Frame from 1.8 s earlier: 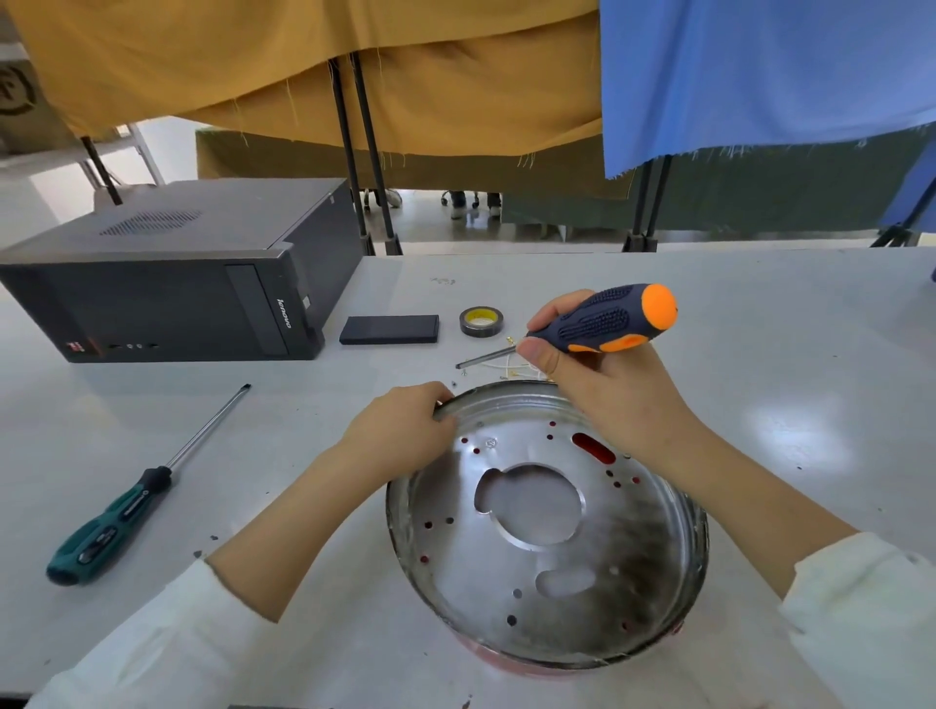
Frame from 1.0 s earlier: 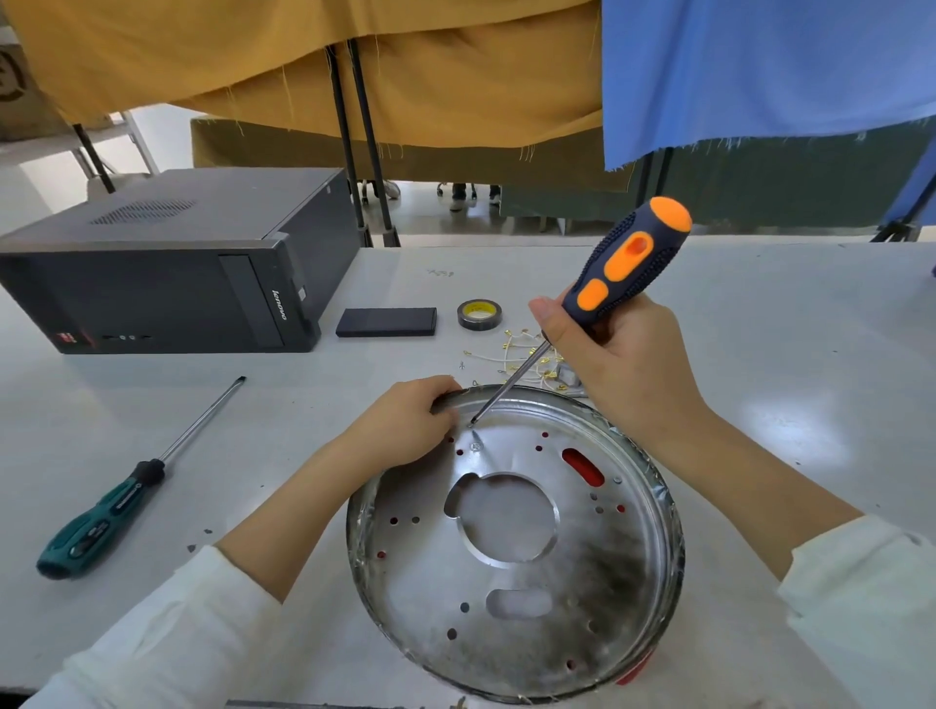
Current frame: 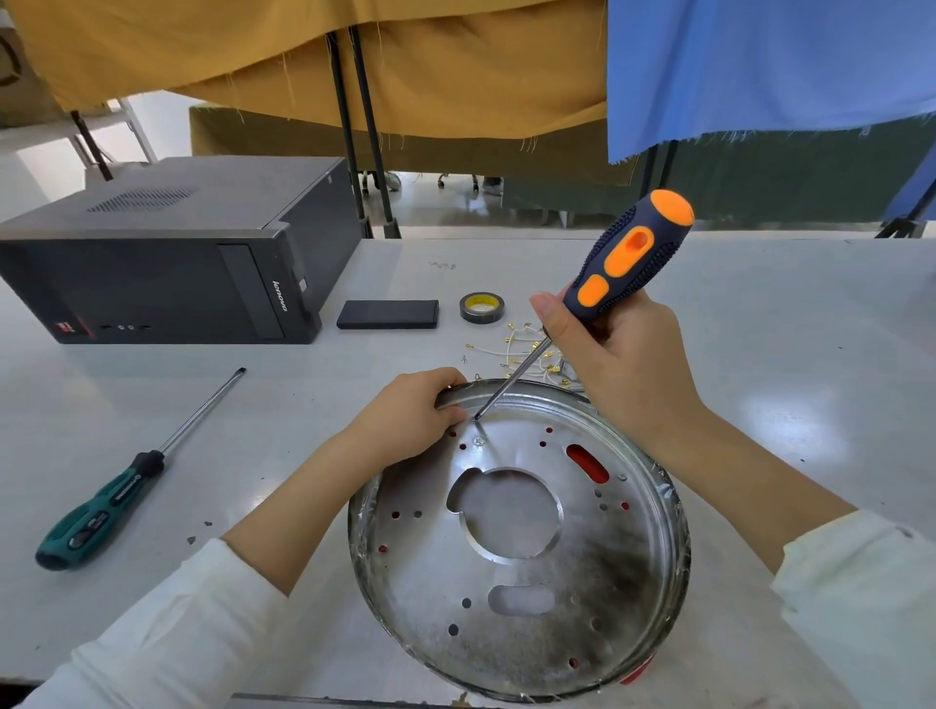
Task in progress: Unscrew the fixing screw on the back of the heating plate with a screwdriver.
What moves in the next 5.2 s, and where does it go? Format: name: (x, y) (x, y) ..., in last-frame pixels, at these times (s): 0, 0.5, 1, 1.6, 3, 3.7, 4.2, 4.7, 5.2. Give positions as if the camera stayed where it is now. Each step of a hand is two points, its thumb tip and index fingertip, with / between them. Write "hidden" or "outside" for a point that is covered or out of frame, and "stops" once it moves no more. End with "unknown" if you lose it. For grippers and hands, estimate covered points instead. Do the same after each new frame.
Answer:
navy and orange screwdriver: (603, 281) (601, 279) (591, 277) (529, 245) (564, 232) (528, 245) (551, 236) (535, 259) (578, 240)
left hand: (460, 404)/(467, 399) (462, 403)/(468, 400) (461, 404)/(466, 399) (471, 403)/(480, 398) (478, 398)/(491, 384) (467, 393)/(484, 388) (462, 400)/(488, 389) stops
right hand: (542, 294)/(558, 325) (541, 294)/(560, 331) (526, 295)/(552, 328) (481, 260)/(529, 292) (501, 258)/(550, 270) (490, 280)/(541, 272) (487, 273)/(527, 286) (493, 283)/(541, 291) (511, 268)/(540, 285)

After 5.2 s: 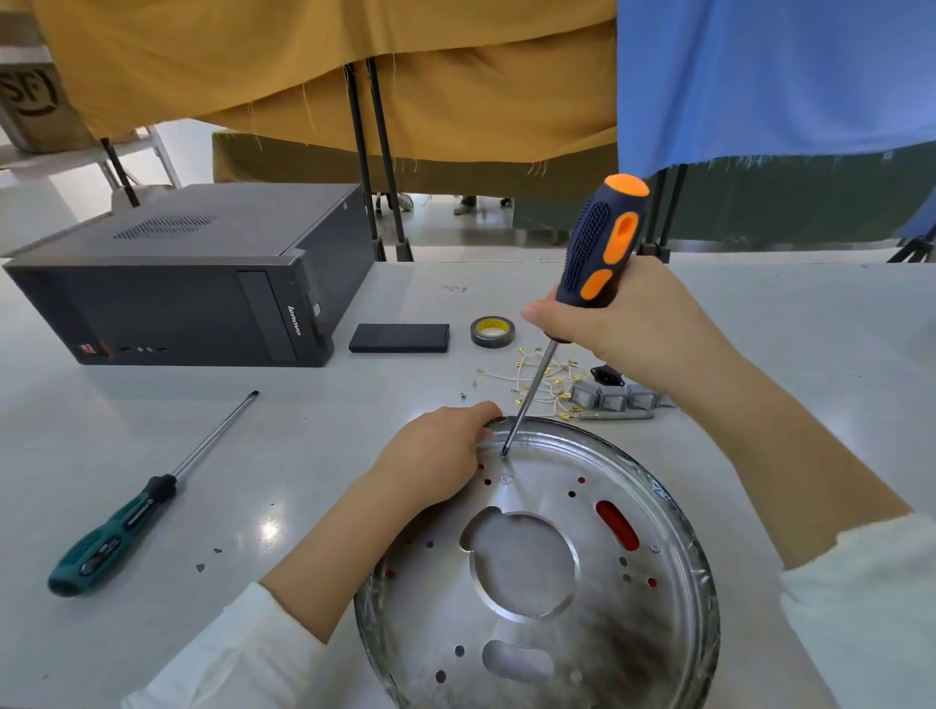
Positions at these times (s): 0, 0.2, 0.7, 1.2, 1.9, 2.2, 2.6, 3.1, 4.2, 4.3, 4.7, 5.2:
navy and orange screwdriver: (589, 275) (585, 282) (567, 309) (573, 291) (555, 300) (580, 286) (568, 293) (574, 296) (603, 304) (609, 289) (582, 277) (582, 277)
round metal heating plate housing: (535, 580) (535, 580) (537, 580) (539, 577) (543, 578) (541, 577) (541, 578) (545, 579) (545, 579) (551, 584) (560, 584) (563, 582)
left hand: (469, 429)/(499, 412) (470, 435)/(497, 415) (468, 433)/(496, 415) (467, 436)/(495, 415) (471, 433)/(494, 417) (472, 428)/(491, 415) (472, 428)/(491, 417) (470, 434)/(494, 419) (474, 430)/(496, 417) (482, 433)/(507, 418) stops
right hand: (523, 302)/(551, 318) (522, 302)/(554, 326) (518, 331)/(569, 350) (510, 323)/(553, 336) (501, 341)/(551, 329) (515, 321)/(554, 330) (523, 308)/(572, 341) (516, 332)/(553, 332) (516, 309)/(570, 339) (540, 299)/(596, 344) (546, 293)/(580, 330) (534, 310)/(583, 312)

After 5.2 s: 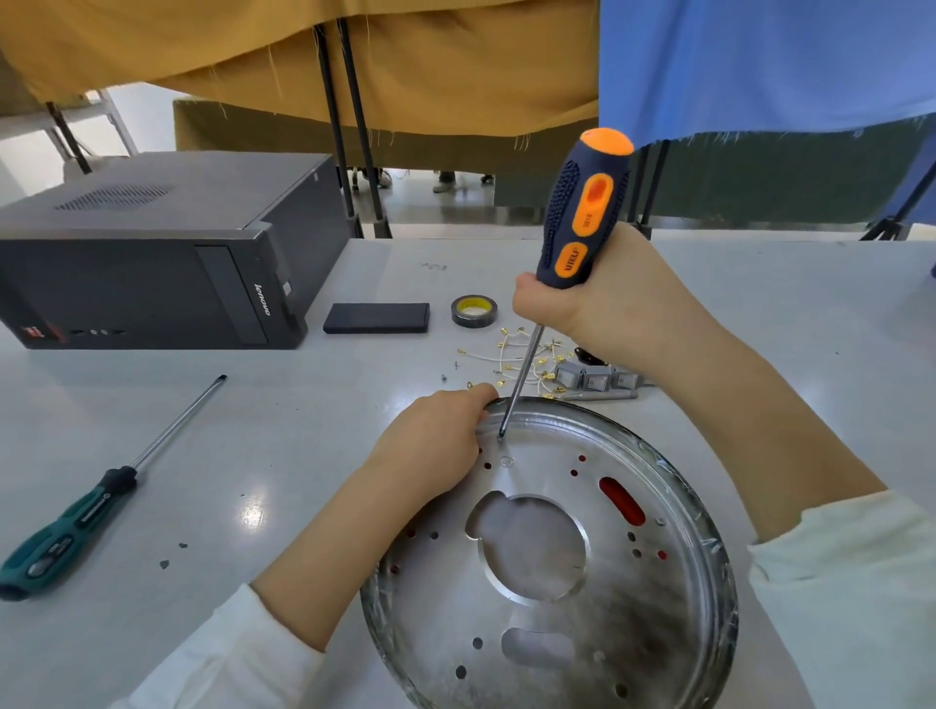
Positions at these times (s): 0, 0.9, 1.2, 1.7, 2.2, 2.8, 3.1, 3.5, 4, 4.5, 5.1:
navy and orange screwdriver: (569, 249) (523, 257) (544, 252) (567, 248) (577, 257) (570, 251) (569, 267) (594, 252) (570, 261) (577, 252) (564, 260)
right hand: (518, 285)/(570, 286) (488, 287)/(536, 302) (494, 288)/(549, 299) (524, 268)/(556, 293) (512, 300)/(568, 291) (530, 264)/(552, 281) (510, 306)/(561, 307) (527, 238)/(564, 302) (522, 296)/(577, 293) (513, 255)/(566, 297) (498, 300)/(542, 308)

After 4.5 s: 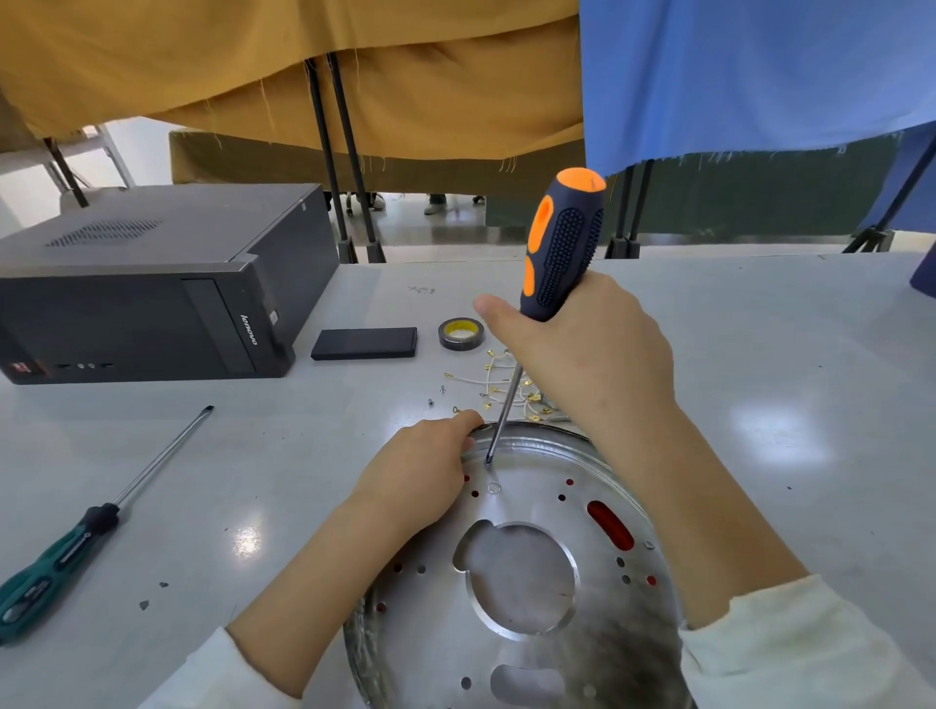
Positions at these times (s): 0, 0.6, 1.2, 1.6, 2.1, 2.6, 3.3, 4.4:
right hand: (485, 286)/(538, 326) (471, 330)/(517, 337) (480, 326)/(530, 326) (510, 290)/(545, 319) (481, 327)/(537, 327) (514, 315)/(564, 331) (494, 310)/(542, 341) (485, 339)/(527, 338)

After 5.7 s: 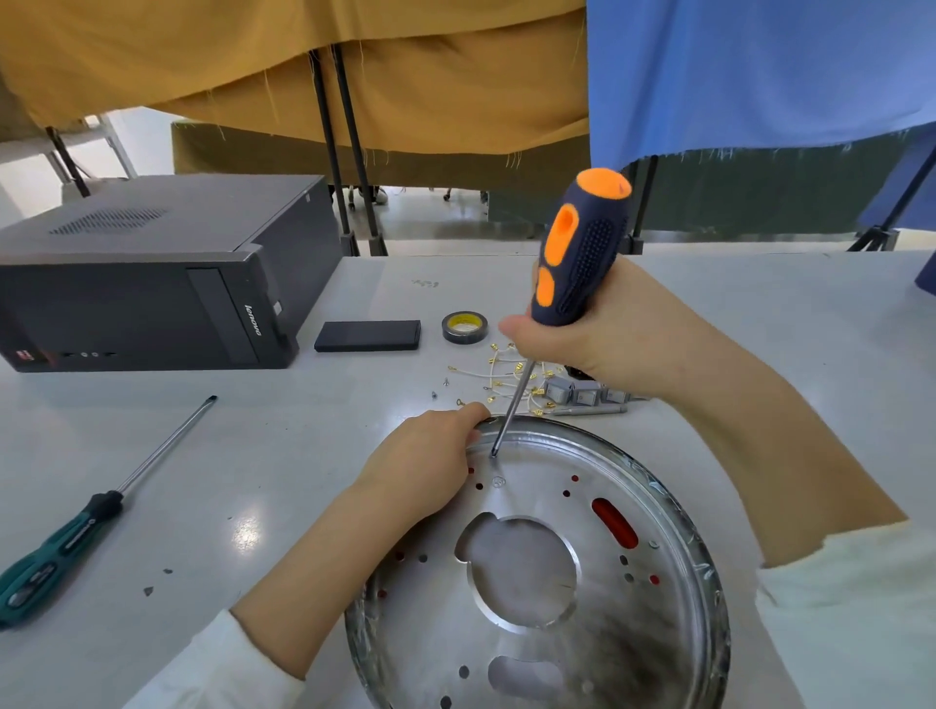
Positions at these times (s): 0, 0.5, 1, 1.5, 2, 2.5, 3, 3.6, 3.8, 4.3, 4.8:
navy and orange screwdriver: (565, 285) (573, 270) (578, 294) (575, 280) (577, 274) (586, 270) (586, 287) (588, 272) (589, 293) (589, 281) (570, 278)
right hand: (497, 325)/(550, 330) (509, 283)/(568, 317) (516, 359)/(522, 350) (517, 348)/(517, 337) (518, 302)/(561, 308) (509, 295)/(543, 321) (541, 360)/(534, 351) (539, 339)/(534, 334) (527, 359)/(523, 356) (530, 346)/(527, 337) (506, 316)/(564, 319)

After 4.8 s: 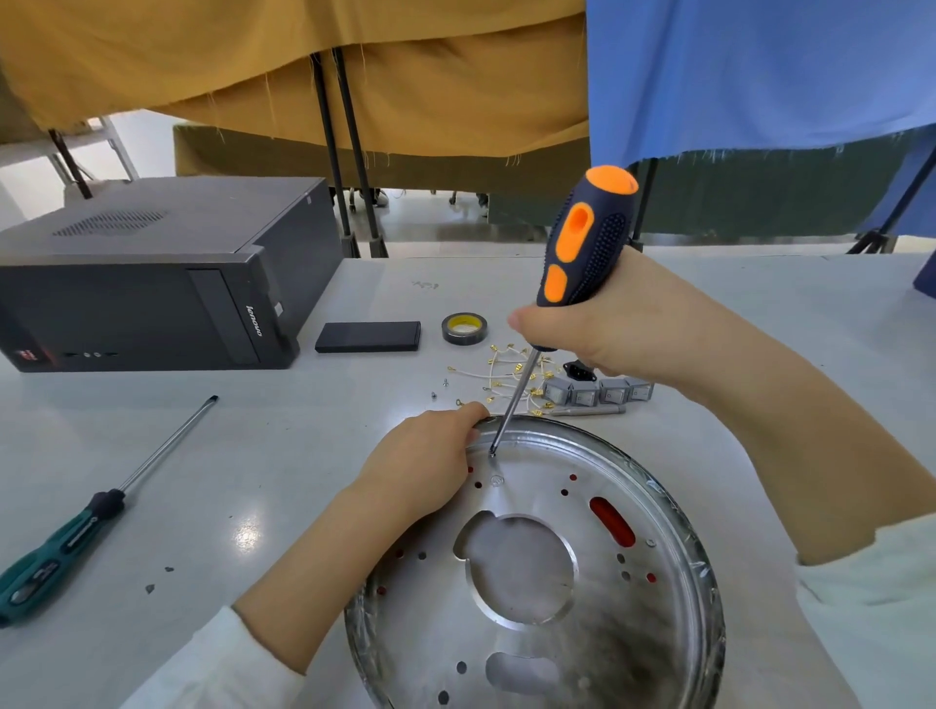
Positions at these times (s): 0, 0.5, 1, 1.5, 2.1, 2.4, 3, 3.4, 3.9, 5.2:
navy and orange screwdriver: (567, 279) (566, 286) (572, 273) (572, 270) (585, 272) (577, 265) (574, 262) (577, 265) (574, 254) (592, 245)
left hand: (462, 427)/(483, 417) (461, 430)/(482, 418) (463, 428)/(482, 416) (470, 428)/(482, 416) (460, 445)/(487, 433) (493, 451)/(499, 435) (500, 446)/(496, 442) (498, 443)/(495, 439) (495, 447)/(498, 438) (496, 441)/(492, 431)
right hand: (505, 316)/(561, 319) (489, 332)/(523, 345) (528, 338)/(525, 338) (524, 327)/(535, 325) (503, 292)/(557, 321) (520, 306)/(546, 320) (514, 299)/(543, 307) (516, 309)/(546, 316) (528, 307)/(544, 308) (546, 290)/(555, 291)

